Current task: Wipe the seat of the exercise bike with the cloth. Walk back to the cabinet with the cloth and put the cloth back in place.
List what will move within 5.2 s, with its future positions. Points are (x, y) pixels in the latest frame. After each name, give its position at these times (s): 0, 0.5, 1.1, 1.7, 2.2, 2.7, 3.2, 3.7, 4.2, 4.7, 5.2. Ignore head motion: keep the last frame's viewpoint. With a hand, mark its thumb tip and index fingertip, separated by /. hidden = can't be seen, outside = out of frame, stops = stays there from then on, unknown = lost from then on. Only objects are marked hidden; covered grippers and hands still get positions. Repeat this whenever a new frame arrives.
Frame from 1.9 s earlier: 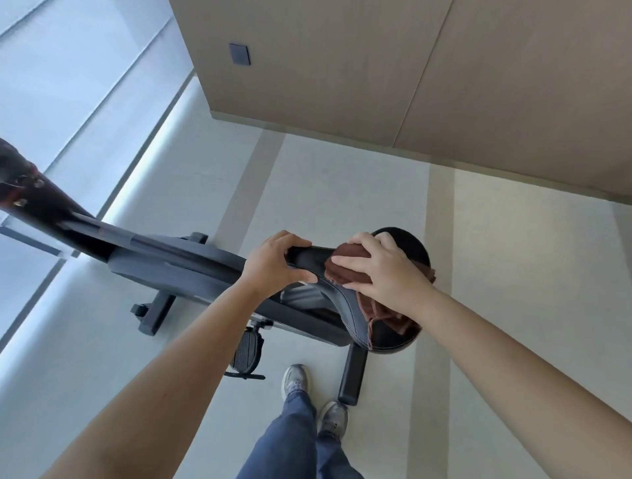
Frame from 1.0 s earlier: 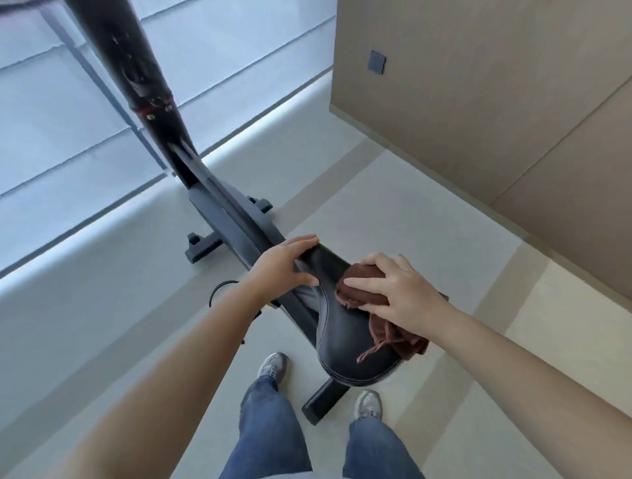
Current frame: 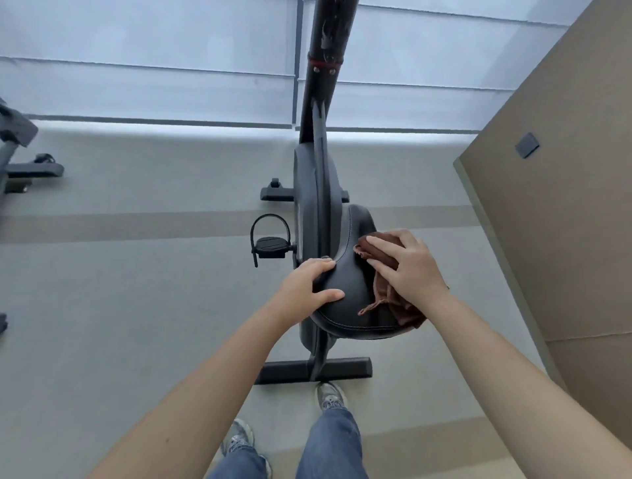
brown cloth: (389, 281) (370, 219) (365, 223) (364, 242) (363, 281) (387, 274) (388, 280) (259, 369) outside hidden hidden
left hand: (341, 290)/(334, 259) (337, 290)/(326, 267) (337, 304)/(314, 285) (336, 313)/(313, 301) (332, 315)/(312, 300) (350, 314)/(318, 285) (345, 319)/(314, 295) (212, 438)/(143, 432) outside unknown
right hand: (370, 261)/(366, 239) (336, 228)/(326, 226) (343, 249)/(326, 253) (338, 265)/(317, 266) (353, 299)/(332, 285) (362, 270)/(350, 251) (376, 279)/(361, 258) (240, 377)/(206, 358) outside unknown

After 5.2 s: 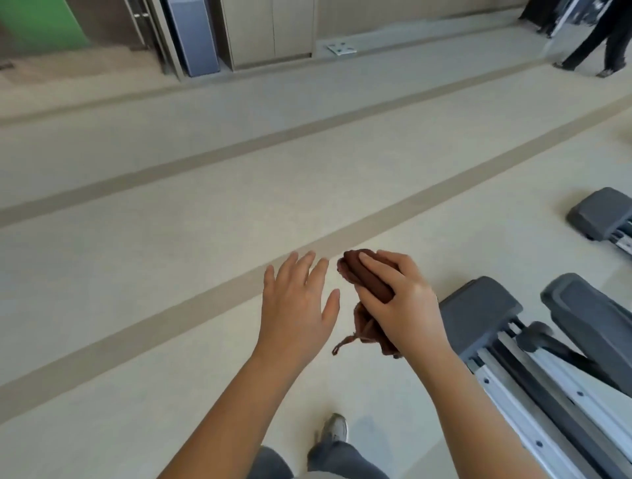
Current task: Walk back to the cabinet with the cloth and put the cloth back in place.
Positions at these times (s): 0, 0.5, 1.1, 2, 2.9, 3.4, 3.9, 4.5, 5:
brown cloth: (371, 299) (310, 154) (277, 56) outside outside outside outside outside outside
left hand: (334, 286)/(323, 256) (286, 165)/(276, 151) (261, 61)/(255, 54) outside outside outside outside outside outside
right hand: (361, 284)/(359, 254) (301, 145)/(299, 128) (271, 51)/(271, 37) outside outside outside outside outside outside

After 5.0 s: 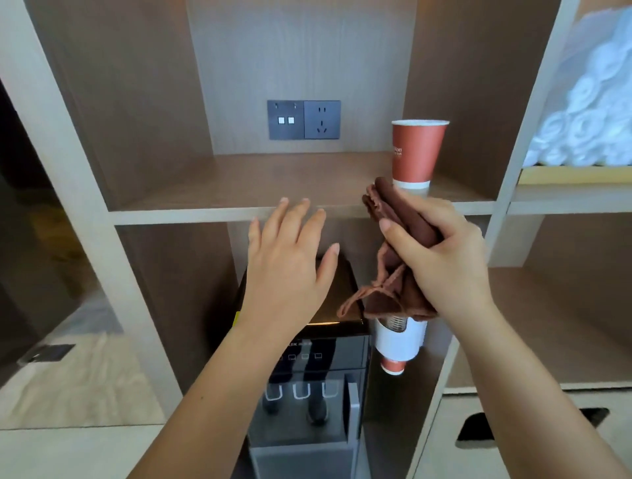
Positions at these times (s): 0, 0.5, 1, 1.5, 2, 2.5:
brown cloth: (397, 259) (323, 185) (305, 197) (290, 176) (276, 174) (271, 172)
left hand: (331, 245)/(319, 213) (263, 192)/(254, 166) (245, 180)/(241, 168) (251, 183)/(248, 172) (251, 179)/(248, 165) (245, 180)/(244, 141)
right hand: (384, 222)/(389, 184) (304, 152)/(308, 117) (259, 185)/(280, 160) (305, 204)/(304, 154) (268, 189)/(280, 150) (274, 188)/(274, 152)

